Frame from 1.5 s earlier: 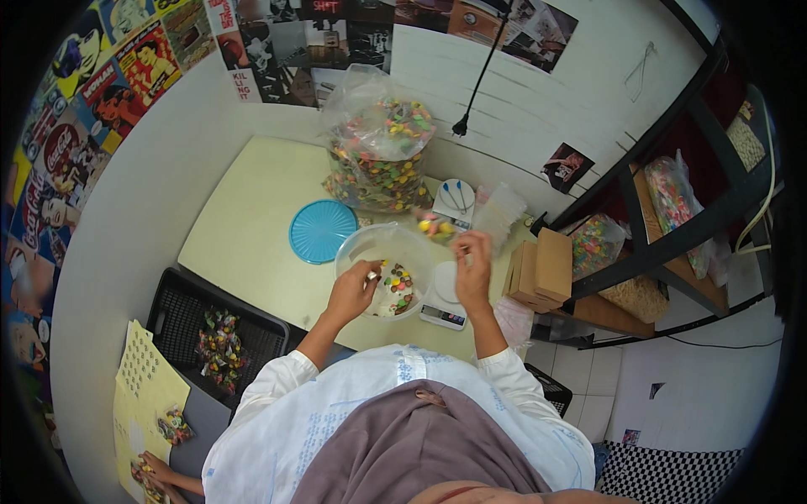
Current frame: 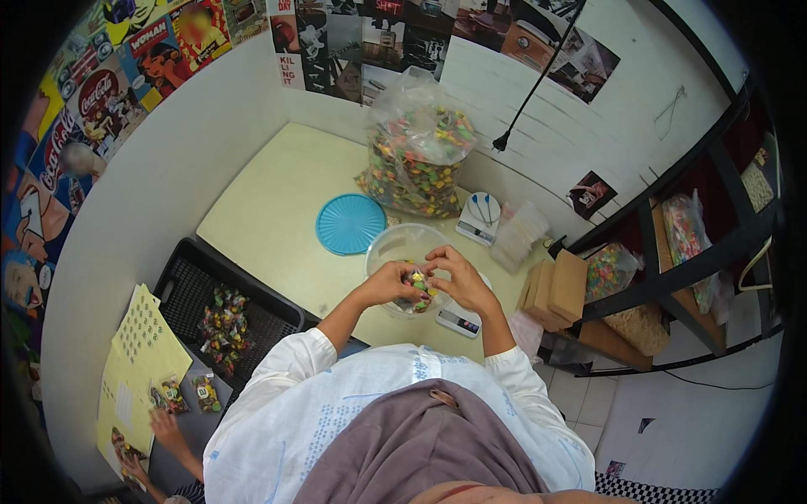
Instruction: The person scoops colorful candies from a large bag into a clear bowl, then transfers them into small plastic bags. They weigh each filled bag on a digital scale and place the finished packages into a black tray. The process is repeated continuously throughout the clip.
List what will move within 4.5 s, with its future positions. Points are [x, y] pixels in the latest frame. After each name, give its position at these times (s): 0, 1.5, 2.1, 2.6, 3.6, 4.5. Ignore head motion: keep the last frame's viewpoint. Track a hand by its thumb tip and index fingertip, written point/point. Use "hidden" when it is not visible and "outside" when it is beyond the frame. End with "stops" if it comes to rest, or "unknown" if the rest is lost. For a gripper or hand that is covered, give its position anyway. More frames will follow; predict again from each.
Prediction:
small clear candy bag: [417, 282] [415, 294] [419, 290] [418, 292] [422, 277] [269, 335]
left hand: [423, 297]/[430, 278] [425, 276]/[429, 271] [427, 274]/[428, 271] [423, 273]/[425, 271] [391, 264]/[400, 260] [401, 273]/[405, 261]
right hand: [429, 283]/[430, 273] [439, 272]/[442, 272] [444, 274]/[447, 273] [437, 276]/[442, 275] [433, 270]/[435, 269] [523, 293]/[527, 282]

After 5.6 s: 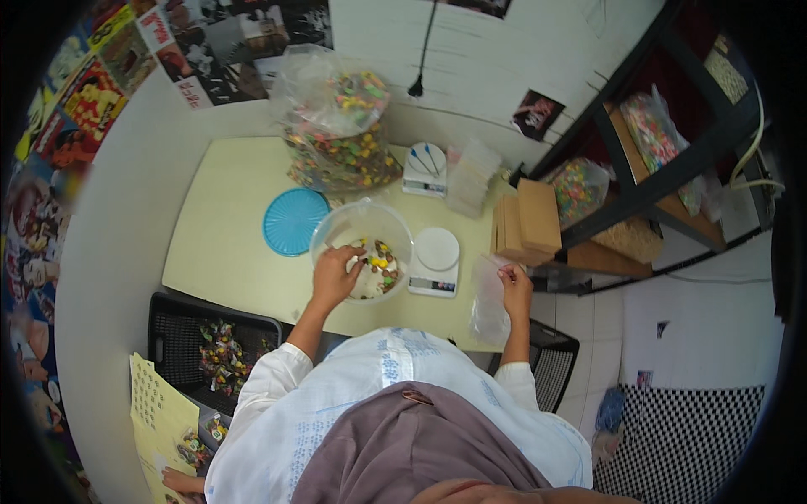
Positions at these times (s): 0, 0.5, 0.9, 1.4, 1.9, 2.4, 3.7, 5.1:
small clear candy bag: [493, 282] [391, 277] [384, 285] [379, 290] [374, 302] [376, 315] [378, 275] [369, 235]
left hand: [363, 263]/[363, 253] [389, 269]/[398, 260] [378, 275]/[383, 271] [385, 278]/[377, 282] [377, 292]/[381, 284] [372, 304]/[377, 287] [384, 267]/[383, 259] [382, 243]/[379, 220]
right hand: [499, 274]/[502, 272] [407, 262]/[409, 249] [390, 275]/[393, 258] [383, 279]/[385, 269] [381, 287]/[382, 279] [376, 290]/[375, 280] [377, 272]/[378, 266] [390, 256]/[392, 237]

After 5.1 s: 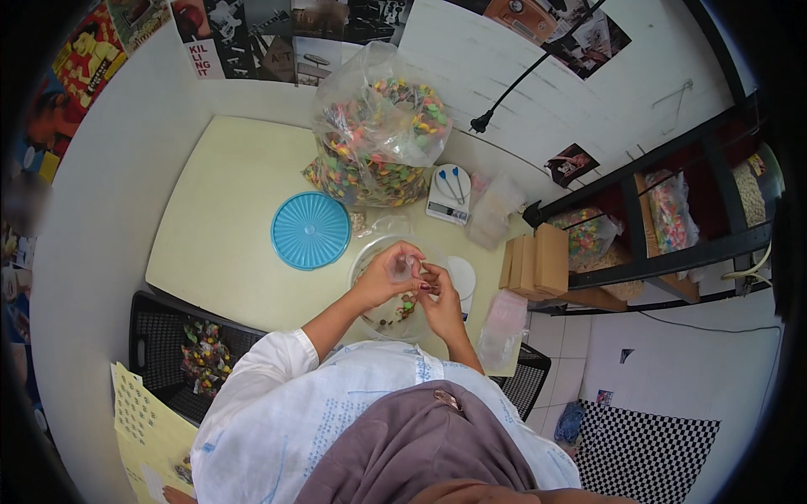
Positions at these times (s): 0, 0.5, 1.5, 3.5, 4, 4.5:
small clear candy bag: [403, 270] [409, 278] [399, 251] [320, 217] [323, 174] [341, 175]
clear plastic scoop: hidden hidden hidden [405, 282] [409, 102] [366, 120]
left hand: [424, 286]/[422, 260] [417, 284]/[416, 261] [422, 259]/[401, 237] [341, 220]/[323, 201] [344, 178]/[323, 158] [359, 181]/[338, 161]
right hand: [419, 290]/[422, 271] [417, 285]/[418, 274] [388, 297]/[403, 264] [431, 278]/[429, 273] [450, 109]/[442, 100] [382, 106]/[376, 103]

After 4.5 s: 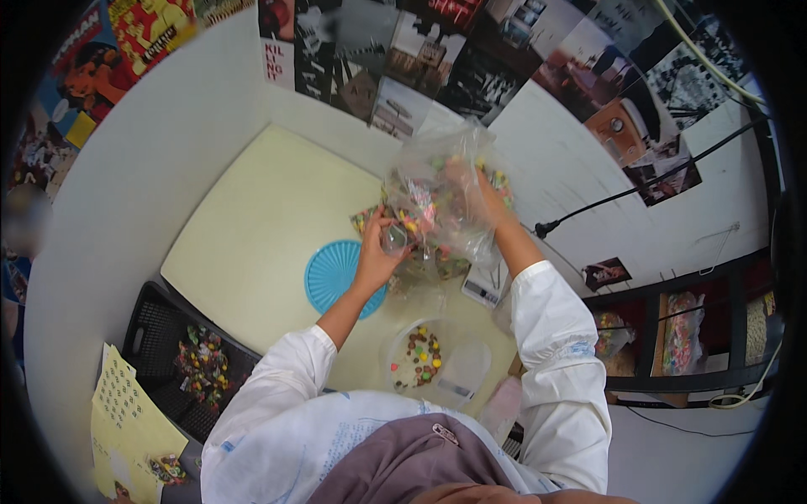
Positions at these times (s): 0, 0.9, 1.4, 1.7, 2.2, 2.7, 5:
small clear candy bag: [393, 238] [399, 241] [405, 280] [437, 319] [450, 356] [447, 360] [425, 328]
clear plastic scoop: [434, 192] [449, 202] [467, 198] [526, 237] [486, 367] [470, 375] [481, 365]
left hand: [410, 249]/[393, 223] [409, 245]/[397, 222] [427, 294]/[410, 259] [454, 345]/[441, 300] [462, 378]/[459, 342] [459, 379]/[455, 344] [426, 333]/[430, 314]
right hand: [453, 182]/[448, 176] [444, 198]/[440, 198] [501, 198]/[493, 189] [561, 259]/[553, 247] [523, 374]/[515, 367] [484, 383]/[490, 364] [501, 367]/[500, 361]

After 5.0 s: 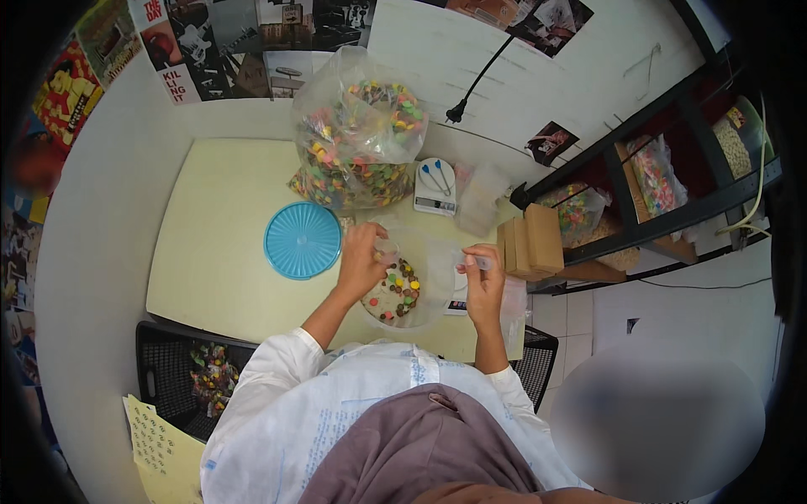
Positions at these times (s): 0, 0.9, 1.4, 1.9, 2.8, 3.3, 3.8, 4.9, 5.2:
small clear candy bag: [383, 251] [406, 272] [426, 283] [408, 277] [374, 257] [390, 269] [386, 269] [391, 273] [381, 279]
clear plastic scoop: [445, 262] hidden hidden hidden [414, 257] [413, 267] [407, 265] [401, 273] [402, 273]
clear plastic bowl: [402, 283] [389, 274] [384, 264] [382, 267] [388, 282] stops
left hand: [388, 257]/[381, 236] [399, 274]/[409, 260] [415, 285]/[428, 265] [399, 275]/[406, 255] [379, 269]/[376, 245] [405, 289]/[391, 258] [400, 285]/[388, 255] [407, 291]/[396, 261] [394, 296]/[385, 238]
right hand: [466, 257]/[463, 252] [422, 276]/[415, 264] [410, 293]/[409, 287] [416, 280]/[408, 275] [467, 257]/[459, 253] [454, 279]/[443, 267] [443, 287]/[433, 272] [406, 285]/[405, 275] [408, 288]/[407, 283]

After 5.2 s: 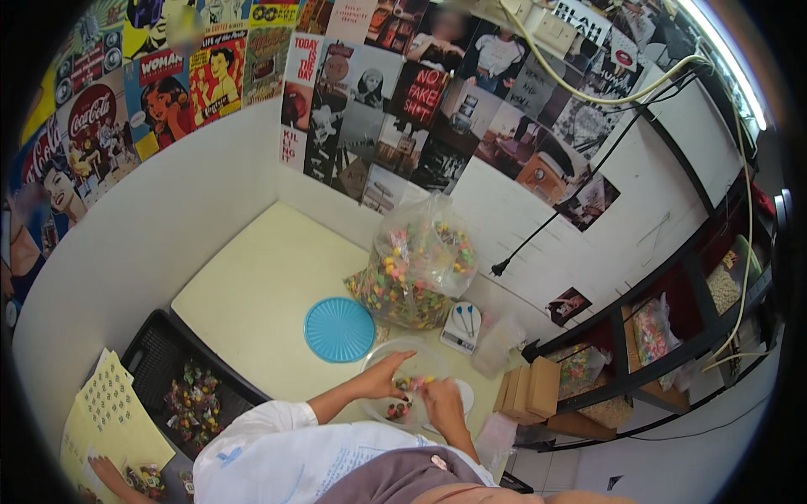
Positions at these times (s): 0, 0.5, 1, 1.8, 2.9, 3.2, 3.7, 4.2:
small clear candy bag: [401, 382] [411, 395] [405, 382] [427, 393] [415, 380] [412, 387] [407, 396] [398, 367]
clear plastic scoop: [420, 383] [422, 395] [431, 380] hidden [433, 383] [409, 410] [419, 394] [405, 400]
left hand: [407, 399]/[416, 351] [413, 413]/[424, 378] [411, 402]/[417, 357] [431, 405]/[436, 366] [422, 401]/[432, 357] [414, 408]/[428, 364] [417, 412]/[425, 388] [414, 381]/[408, 357]
right hand: [421, 396]/[421, 392] [422, 399]/[427, 398] [445, 381]/[448, 381] [429, 381]/[432, 377] [443, 388]/[446, 385] [421, 408]/[419, 404] [422, 404]/[421, 394] [423, 405]/[422, 396]

